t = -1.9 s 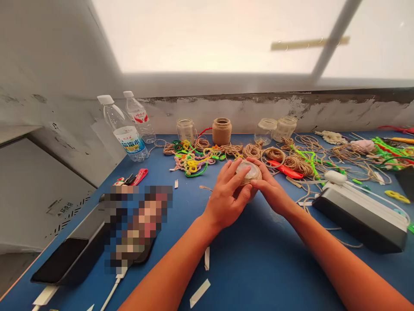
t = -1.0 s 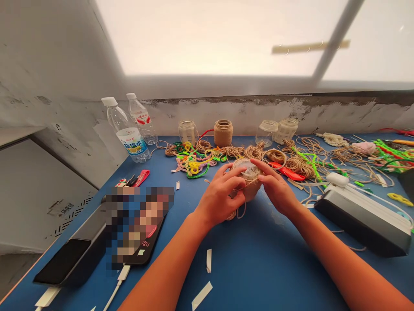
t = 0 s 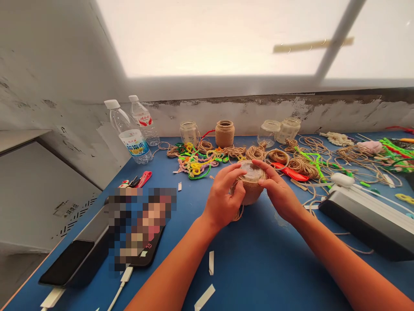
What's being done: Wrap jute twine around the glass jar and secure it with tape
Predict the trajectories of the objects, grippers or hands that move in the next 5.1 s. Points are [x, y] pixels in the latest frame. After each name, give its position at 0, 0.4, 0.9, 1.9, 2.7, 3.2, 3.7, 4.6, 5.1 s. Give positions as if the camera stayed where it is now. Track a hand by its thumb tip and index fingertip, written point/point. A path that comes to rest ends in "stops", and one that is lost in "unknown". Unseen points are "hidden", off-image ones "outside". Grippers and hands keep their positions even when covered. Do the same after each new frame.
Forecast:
jute twine bundle: [238, 214] [241, 216] [241, 217] [242, 218] [219, 204] [218, 204] [217, 202] [247, 216] [218, 203]
left hand: [239, 182]/[247, 174] [256, 189]/[250, 169] [254, 186]/[244, 166] [231, 176]/[235, 165] [243, 184]/[233, 164] [239, 183]/[237, 164] [235, 178]/[234, 164] [234, 178]/[233, 165] [263, 194]/[232, 166]

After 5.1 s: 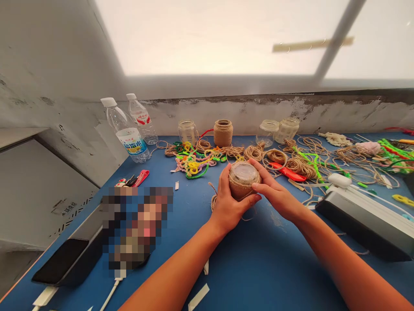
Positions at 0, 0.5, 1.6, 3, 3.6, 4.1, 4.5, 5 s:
jute twine bundle: [214, 202] [215, 203] [213, 202] [230, 215] [243, 217] stops
left hand: [259, 194]/[229, 166] [234, 182]/[229, 167] [234, 180]/[233, 184] [235, 181]/[240, 164] [235, 181]/[236, 161] [234, 180]/[235, 161] [232, 176]/[234, 162] [234, 180]/[234, 162]
right hand: [251, 183]/[247, 159] [250, 183]/[247, 158] [250, 184]/[246, 159] [243, 184]/[248, 159] stops

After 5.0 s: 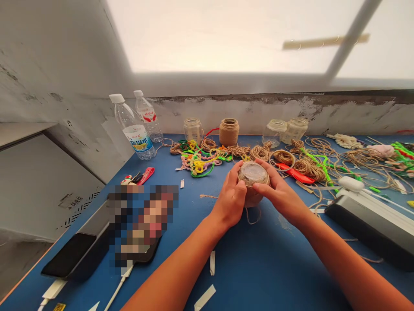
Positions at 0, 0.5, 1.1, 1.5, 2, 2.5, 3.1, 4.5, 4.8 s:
jute twine bundle: [251, 218] [250, 218] [238, 216] [252, 219] [253, 220] [253, 220] [237, 217] [249, 192] [231, 214]
left hand: [242, 180]/[241, 162] [242, 181]/[240, 163] [243, 182]/[242, 162] [243, 186]/[250, 178] [257, 193]/[260, 192] [256, 193]/[256, 193] [242, 187]/[243, 191] [248, 197]/[238, 208] [237, 179]/[233, 190]
right hand: [251, 183]/[254, 160] [250, 185]/[254, 160] [258, 182]/[254, 160] [265, 182]/[254, 160] [264, 179]/[255, 159] [263, 178]/[255, 159] [259, 174]/[255, 159] stops

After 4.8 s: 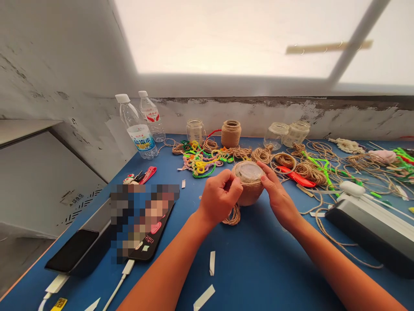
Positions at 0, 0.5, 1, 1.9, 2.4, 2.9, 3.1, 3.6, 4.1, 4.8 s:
twine-wrapped glass jar: [248, 182] [248, 183] [248, 182] [256, 184] stops
left hand: [238, 180]/[234, 191] [246, 180]/[236, 163] [248, 181]/[237, 165] [257, 186]/[243, 172] [258, 187]/[245, 172] [257, 188]/[249, 166] [257, 188]/[247, 165] [259, 187]/[248, 166] [257, 189]/[249, 165] [257, 194]/[249, 169]
right hand: [261, 174]/[255, 162] [260, 176]/[255, 161] [260, 178]/[255, 162] [263, 185]/[259, 161] stops

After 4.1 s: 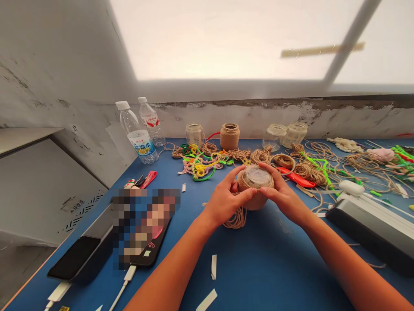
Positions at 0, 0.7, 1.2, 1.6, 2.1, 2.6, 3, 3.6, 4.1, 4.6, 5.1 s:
jute twine bundle: [235, 219] [236, 219] [232, 218] [233, 218] [233, 217] [233, 216] [234, 215] [238, 219] [237, 219] [233, 213] [227, 199]
left hand: [256, 191]/[248, 167] [257, 196]/[248, 171] [252, 192]/[243, 186] [251, 197]/[241, 184] [238, 190]/[241, 189] [250, 190]/[248, 191] [247, 185]/[247, 179] [252, 187]/[244, 169] [252, 188]/[243, 171] [245, 192]/[244, 174] [228, 181]/[234, 173]
right hand: [258, 187]/[257, 164] [260, 187]/[256, 165] [260, 186]/[258, 163] [263, 185]/[267, 161] [263, 185]/[263, 163] [263, 185]/[262, 163] [263, 184]/[262, 163] [258, 185]/[258, 164] stops

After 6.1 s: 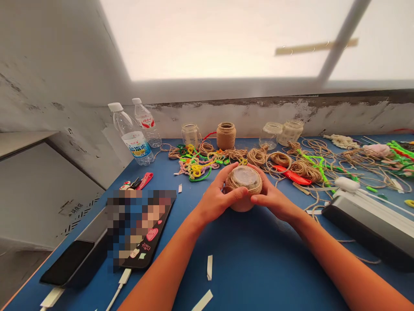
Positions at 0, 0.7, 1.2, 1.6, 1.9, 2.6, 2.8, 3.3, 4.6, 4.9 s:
jute twine bundle: [222, 188] [219, 194] [210, 198] [202, 197] [191, 196] stops
thin roll of white tape: [279, 161] [279, 161] [279, 161] [279, 161] [279, 161] [279, 161] [278, 161] [285, 162] [265, 123] [261, 124]
left hand: [248, 189]/[238, 164] [245, 184]/[243, 189] [190, 157]/[189, 164] [165, 164]/[167, 167] [196, 163]/[188, 152] [224, 181]/[230, 177] [224, 182]/[230, 178] [223, 179]/[231, 175] [251, 133]/[256, 117] [253, 129]/[255, 127]
right hand: [248, 199]/[245, 166] [238, 208]/[243, 169] [239, 206]/[245, 169] [243, 200]/[249, 166] [244, 198]/[249, 164] [278, 170]/[280, 161] [275, 176]/[274, 167] [292, 165]/[287, 161] [283, 125]/[281, 117] [276, 129]/[272, 118]

